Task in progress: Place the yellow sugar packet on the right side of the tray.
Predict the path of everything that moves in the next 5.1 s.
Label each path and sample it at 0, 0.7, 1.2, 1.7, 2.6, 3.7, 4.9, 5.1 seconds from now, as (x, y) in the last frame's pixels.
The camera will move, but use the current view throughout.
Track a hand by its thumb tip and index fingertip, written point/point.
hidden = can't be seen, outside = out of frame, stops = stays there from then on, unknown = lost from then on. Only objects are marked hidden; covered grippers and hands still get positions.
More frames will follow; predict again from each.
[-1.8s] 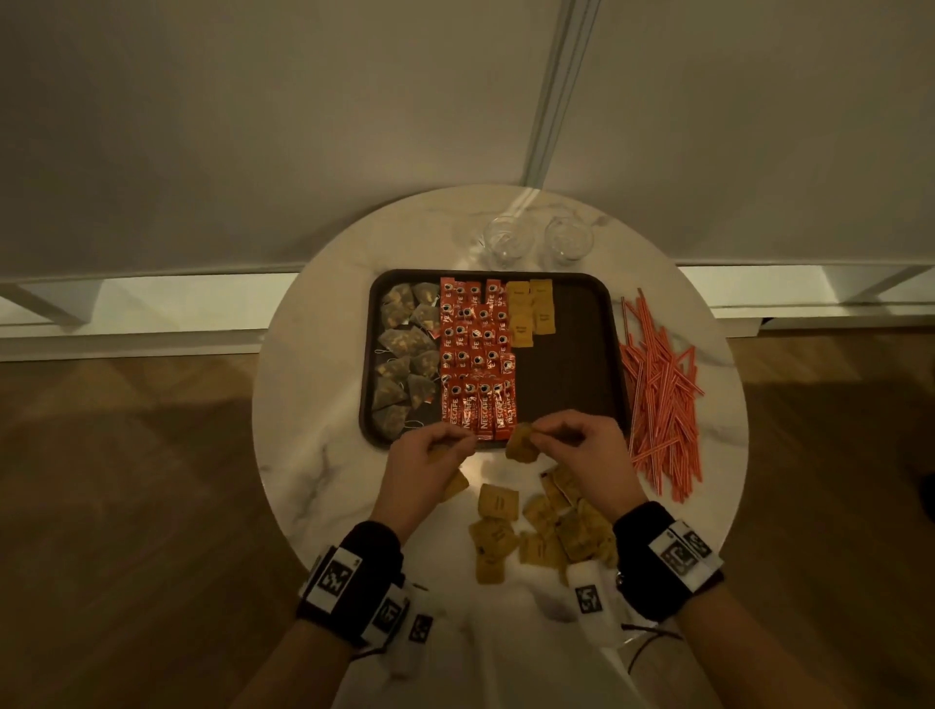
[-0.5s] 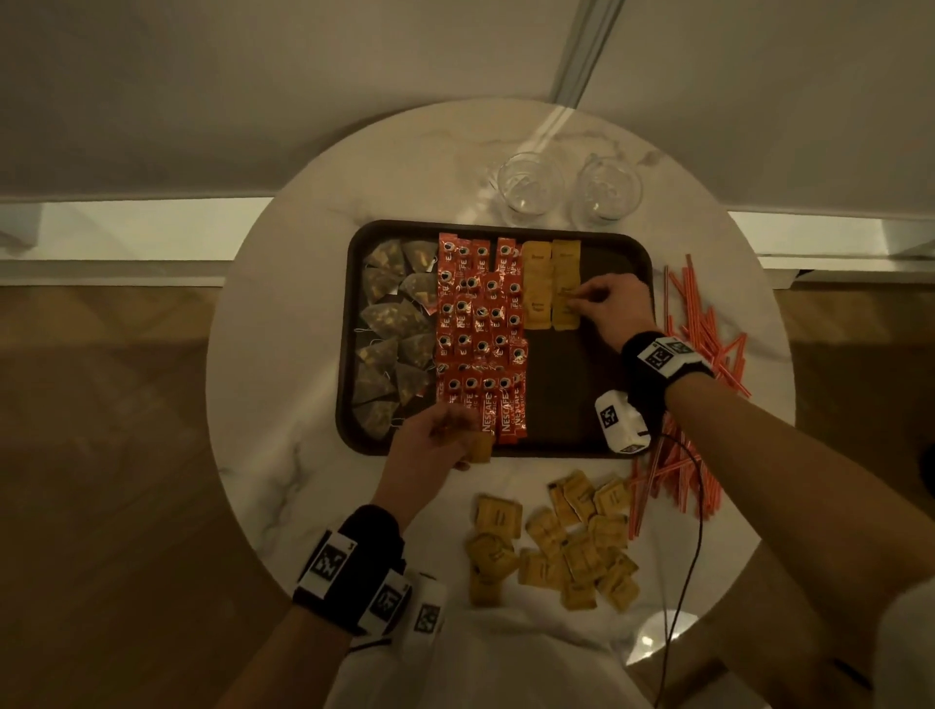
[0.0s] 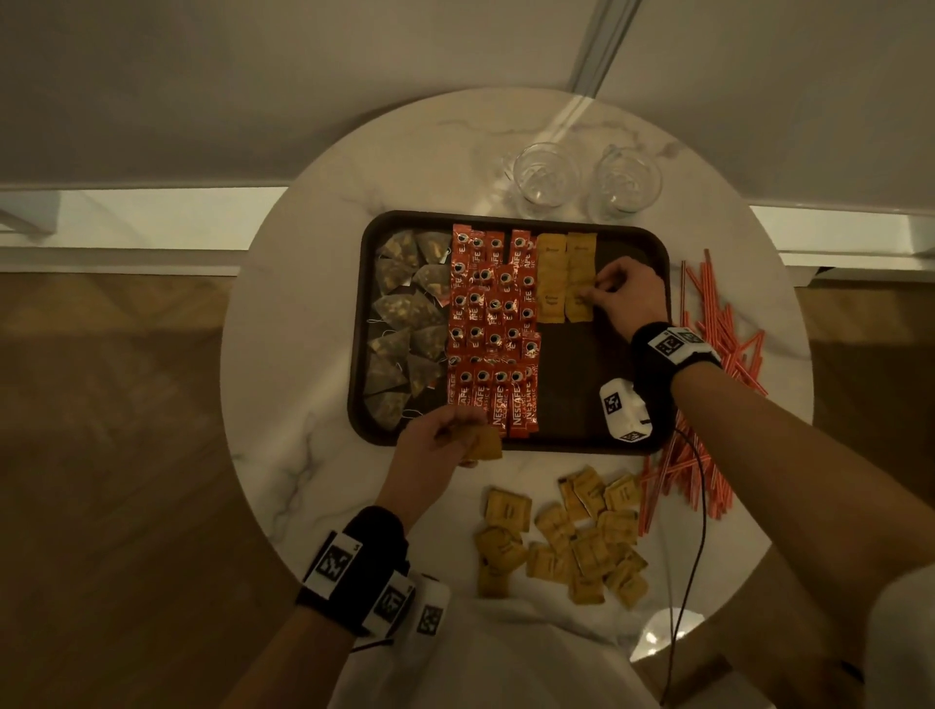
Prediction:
yellow sugar packet: (484, 441) (492, 475) (496, 521) (548, 459) (564, 345) (554, 319) stops
yellow sugar packet: (507, 509) (507, 509) (507, 509) (507, 509) (507, 509) (507, 509) (526, 543) (530, 550)
left hand: (468, 436)/(482, 416) (480, 480)/(473, 442) (490, 517)/(489, 470) (444, 449)/(463, 451) (553, 335)/(555, 329) (553, 295)/(553, 295) (518, 542)/(520, 536) (539, 552)/(535, 548)
right hand: (580, 289)/(598, 281) (507, 477)/(508, 483) (506, 521)/(517, 532) (546, 451)/(547, 479) (570, 337)/(570, 339) (553, 323)/(569, 335) (538, 556)/(536, 524) (539, 562)/(534, 551)

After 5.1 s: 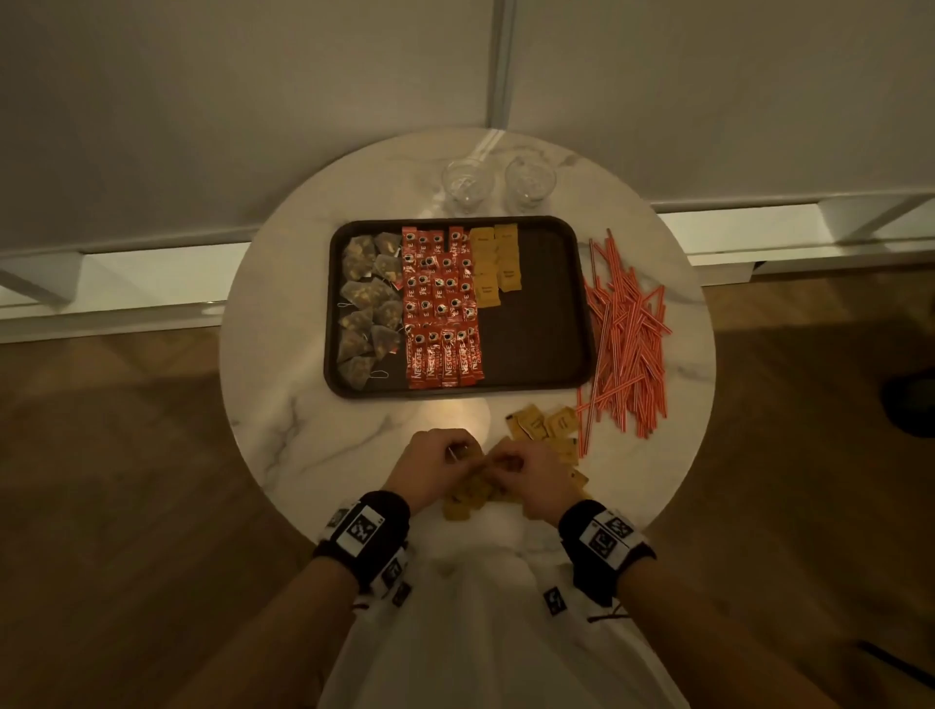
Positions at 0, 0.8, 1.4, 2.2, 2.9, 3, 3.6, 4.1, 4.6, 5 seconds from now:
yellow sugar packet: (479, 465) (518, 446) (537, 366) (509, 294) stops
yellow sugar packet: hidden (482, 446) (470, 422) (441, 439) (443, 439) (442, 439) (438, 430) (459, 439) (501, 439) (499, 421)
left hand: (483, 458)/(480, 459) (504, 440)/(509, 445) (479, 410)/(492, 415) (424, 423)/(458, 430) (421, 421)/(457, 432) (420, 420)/(457, 431) (421, 412)/(456, 424) (452, 424)/(465, 422) (501, 446)/(494, 436) (494, 409)/(502, 404)
right hand: (486, 471)/(482, 465) (520, 463)/(517, 456) (542, 362)/(542, 364) (511, 290)/(518, 288) (508, 280)/(526, 280) (508, 279)/(527, 281) (532, 318)/(531, 313) (504, 453)/(505, 453) (518, 429)/(514, 429) (510, 416)/(509, 411)

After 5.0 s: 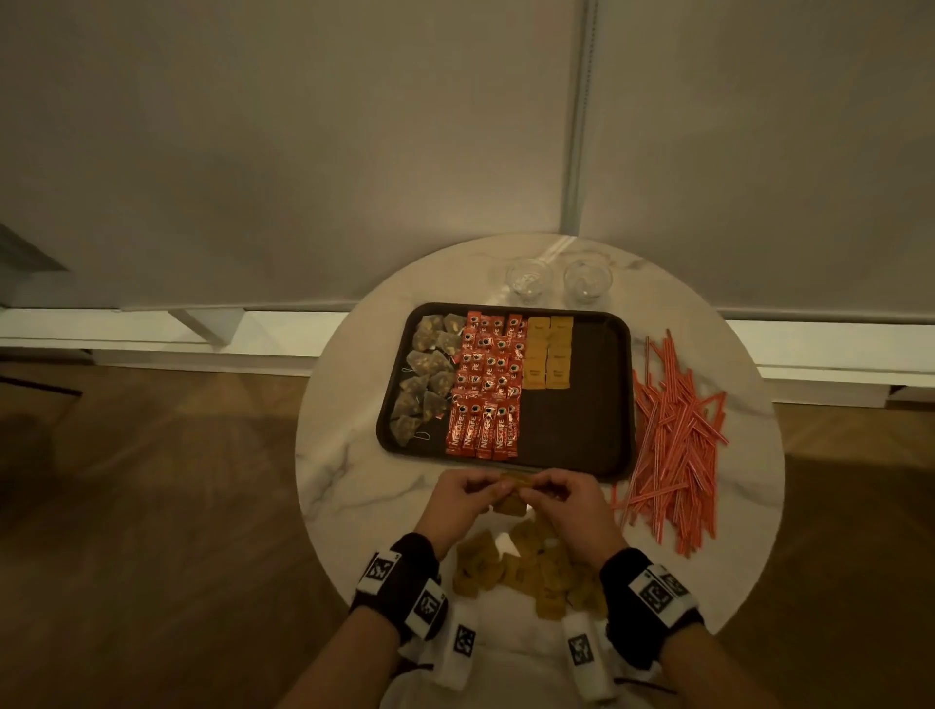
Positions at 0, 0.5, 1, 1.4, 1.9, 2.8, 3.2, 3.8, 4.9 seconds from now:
yellow sugar packet: (513, 496) (529, 494) (560, 471) (555, 429) (540, 397) (534, 387) stops
yellow sugar packet: hidden hidden hidden hidden hidden hidden hidden (557, 570) (505, 522)
yellow sugar packet: hidden hidden hidden hidden hidden hidden (478, 553) (477, 555) (479, 521)
left hand: (507, 482)/(516, 478) (521, 483)/(526, 476) (467, 477)/(464, 513) (454, 479)/(441, 517) (453, 479)/(441, 515) (454, 476)/(442, 513) (454, 480)/(446, 518) (480, 568)/(470, 558) (488, 505)/(498, 513)
right hand: (521, 491)/(521, 487) (537, 487)/(534, 483) (565, 476)/(565, 471) (559, 428)/(563, 423) (542, 388)/(547, 388) (539, 387)/(549, 398) (576, 486)/(573, 514) (565, 556)/(558, 570) (512, 541)/(515, 542)

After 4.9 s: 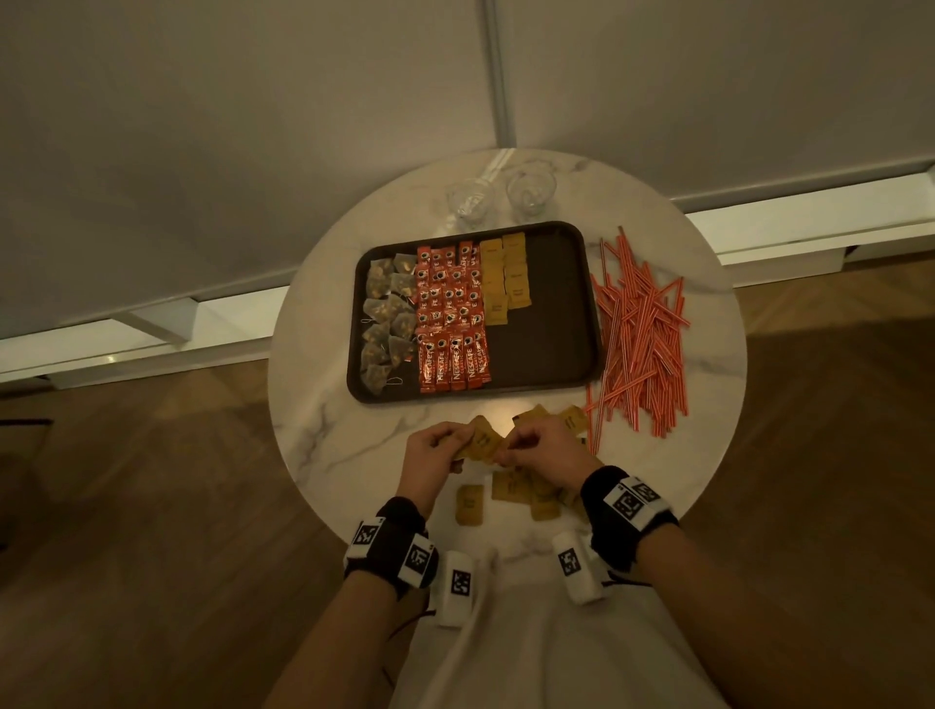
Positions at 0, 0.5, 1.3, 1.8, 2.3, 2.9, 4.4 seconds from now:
yellow sugar packet: (485, 440) (497, 436) (533, 340) (522, 312) stops
yellow sugar packet: (460, 444) (466, 430) (423, 440) (428, 444) (429, 444) (433, 446) (431, 436)
left hand: (466, 429)/(477, 433) (485, 417)/(490, 424) (418, 438)/(422, 438) (431, 449)/(419, 437) (432, 454)/(427, 446) (425, 444)/(430, 449) (429, 422)/(430, 422)
right hand: (495, 456)/(497, 456) (501, 428)/(500, 428) (531, 331)/(537, 333) (520, 299)/(528, 301) (517, 297)/(533, 299) (519, 291)/(536, 301) (446, 442)/(443, 432)

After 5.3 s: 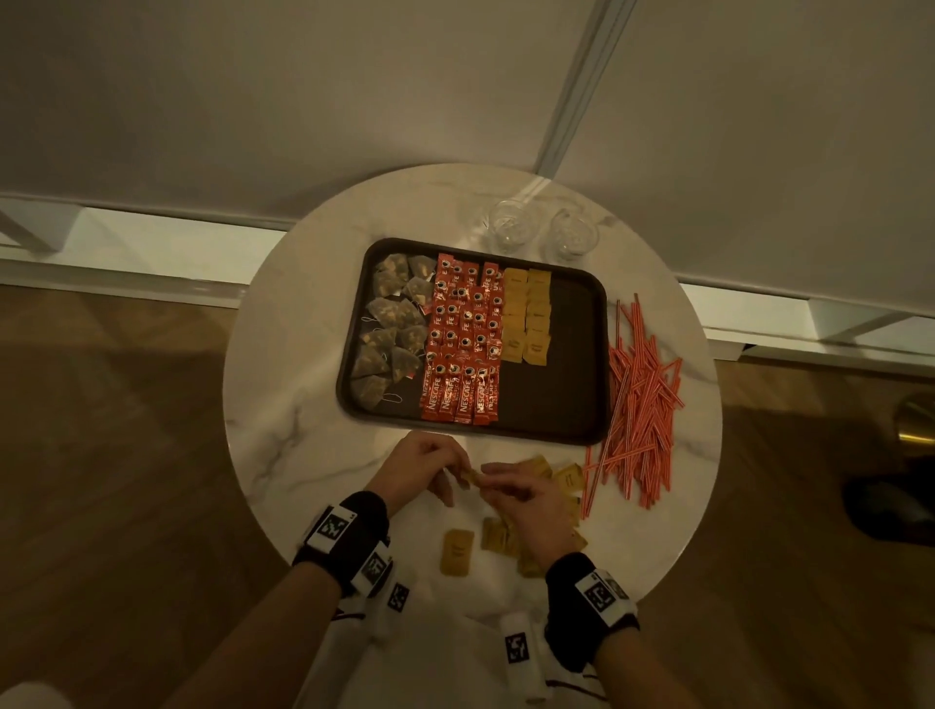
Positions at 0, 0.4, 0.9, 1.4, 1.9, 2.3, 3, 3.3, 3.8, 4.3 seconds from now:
yellow sugar packet: (475, 478) (481, 464) (482, 464) (525, 389) (514, 358) stops
yellow sugar packet: (457, 551) (457, 551) (457, 551) (457, 551) (457, 551) (457, 551) (457, 551) (455, 559) (477, 505) (484, 492)
left hand: (455, 458)/(468, 470) (458, 470)/(470, 446) (473, 448)/(484, 443) (467, 472)/(440, 509) (468, 471)/(438, 506) (467, 471)/(437, 505) (464, 535)/(463, 516) (464, 546)/(459, 538) (476, 499)/(476, 497) (479, 476)/(485, 471)
right hand: (483, 493)/(479, 480) (498, 473)/(503, 457) (488, 468)/(486, 457) (531, 393)/(534, 386) (515, 360)/(523, 355) (518, 354)/(529, 352) (495, 503)/(496, 516) (485, 543)/(490, 547) (476, 515)/(480, 516) (489, 501)/(489, 494)

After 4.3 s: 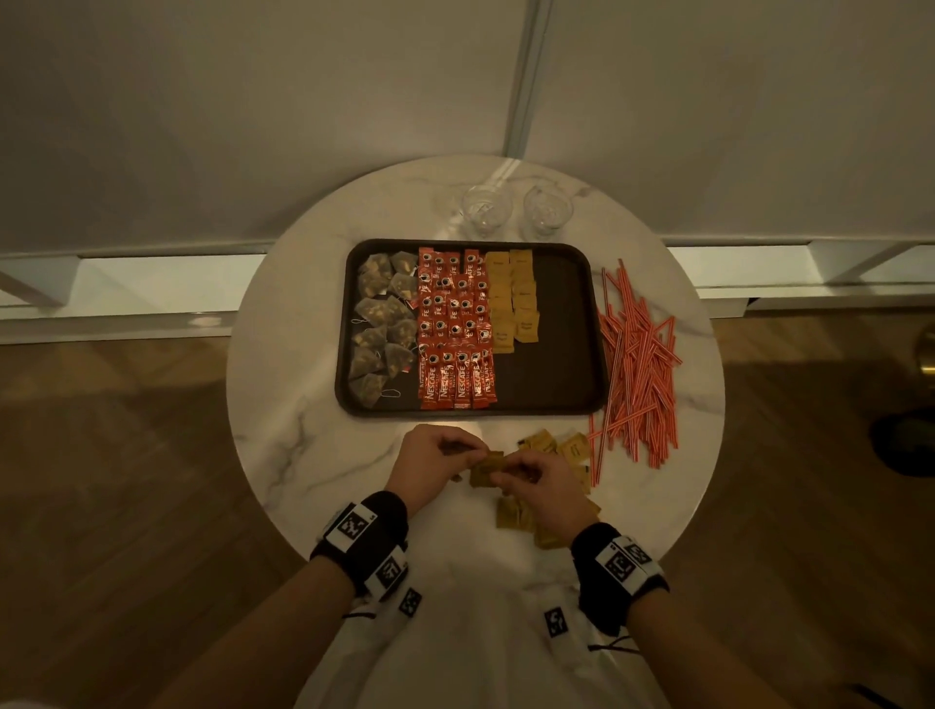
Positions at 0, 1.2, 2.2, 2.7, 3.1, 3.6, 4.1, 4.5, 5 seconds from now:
yellow sugar packet: (488, 469) (539, 356) (528, 339) stops
yellow sugar packet: hidden hidden hidden hidden (521, 481) (510, 491) (495, 472) (493, 475) (496, 464)
left hand: (482, 454)/(486, 448) (498, 453)/(467, 491) (497, 454)/(467, 494) (498, 453)/(467, 490) (498, 454)/(467, 493) (491, 468)/(491, 469) (481, 459)/(486, 456) (485, 464)/(486, 457) (490, 458)/(487, 449)
right hand: (494, 478)/(494, 471) (545, 359)/(548, 360) (530, 334)/(546, 344) (542, 344)/(548, 346) (533, 471)/(533, 464) (514, 472)/(513, 472) (493, 477)/(507, 490) (491, 477)/(492, 485) (506, 471)/(506, 472)

